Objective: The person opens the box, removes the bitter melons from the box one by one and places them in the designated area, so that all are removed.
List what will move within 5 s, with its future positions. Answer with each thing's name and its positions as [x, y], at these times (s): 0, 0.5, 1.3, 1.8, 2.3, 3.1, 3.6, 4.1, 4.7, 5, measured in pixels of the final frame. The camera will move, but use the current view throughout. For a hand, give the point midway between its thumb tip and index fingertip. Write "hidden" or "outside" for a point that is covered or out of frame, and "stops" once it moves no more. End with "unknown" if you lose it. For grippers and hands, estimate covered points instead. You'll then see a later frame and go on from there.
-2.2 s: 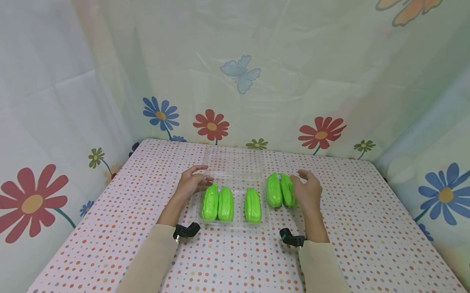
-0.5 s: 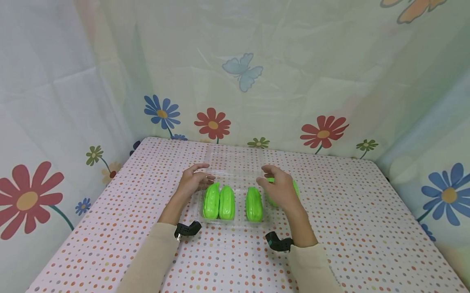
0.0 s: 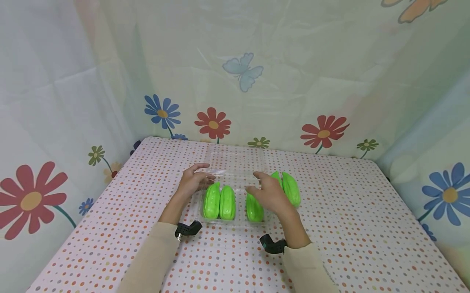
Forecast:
green bitter melon: [254, 206] [254, 206] [248, 204] [245, 204] [246, 204] [250, 197] [261, 188] [280, 180] [295, 176] [299, 176]
right hand: [261, 179] [257, 183] [254, 195] [251, 199] [252, 199] [259, 188] [269, 178] [290, 171] [306, 168] [311, 168]

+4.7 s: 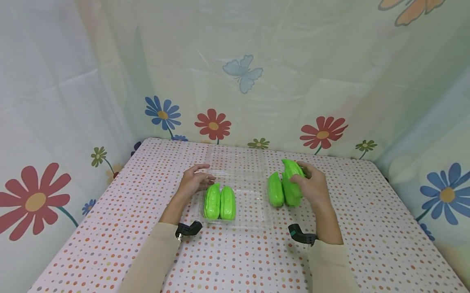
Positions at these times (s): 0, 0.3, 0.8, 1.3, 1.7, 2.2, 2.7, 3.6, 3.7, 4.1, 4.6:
green bitter melon: [295, 177] [298, 176] [303, 178] [305, 179] [306, 181] [305, 184] [305, 186] [303, 189] stops
right hand: [305, 168] [310, 169] [315, 170] [318, 172] [318, 173] [318, 177] [318, 179] [317, 182] [318, 182] [317, 183] [319, 177]

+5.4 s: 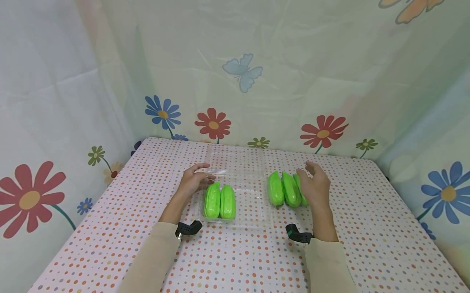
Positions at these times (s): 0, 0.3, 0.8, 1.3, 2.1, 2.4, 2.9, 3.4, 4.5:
right hand: [315, 164] [308, 164] [296, 162] [284, 163] [264, 169] [255, 173] [249, 177] [241, 183] [237, 189]

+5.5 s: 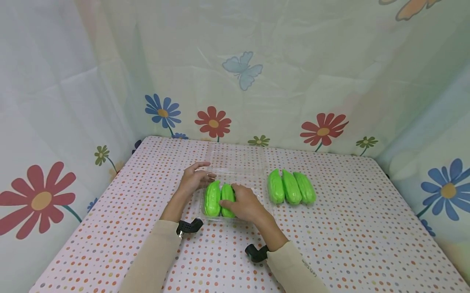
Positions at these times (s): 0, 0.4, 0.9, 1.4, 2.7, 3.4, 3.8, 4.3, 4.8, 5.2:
green bitter melon: [228, 200] [230, 200] [232, 195] [236, 190] [249, 182] [259, 178] [263, 177] [272, 176] [282, 174] [288, 174]
right hand: [235, 195] [237, 194] [241, 187] [244, 183] [258, 174] [269, 171] [273, 169] [283, 167] [294, 166] [300, 165]

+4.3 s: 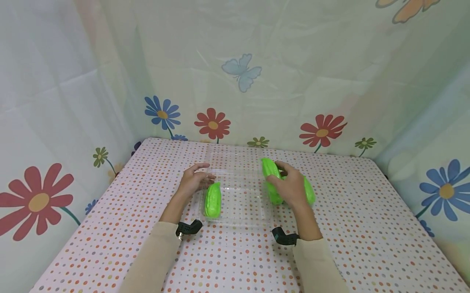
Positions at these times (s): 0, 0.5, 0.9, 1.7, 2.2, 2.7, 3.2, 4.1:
green bitter melon: [272, 177] [281, 175] [287, 175] [307, 174] [310, 175] [315, 177] [319, 178] [319, 184]
right hand: [282, 168] [293, 167] [299, 166] [320, 167] [325, 169] [331, 170] [335, 172] [337, 178]

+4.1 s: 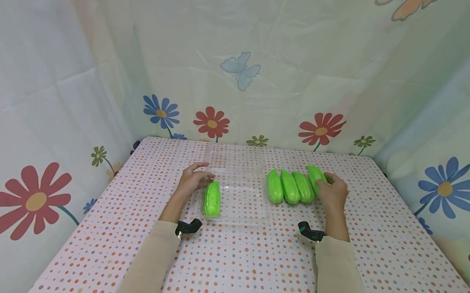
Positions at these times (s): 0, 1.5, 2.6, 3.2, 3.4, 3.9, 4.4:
right hand: [336, 176] [332, 181] [332, 180] [333, 172] [329, 170] [318, 166] [307, 165]

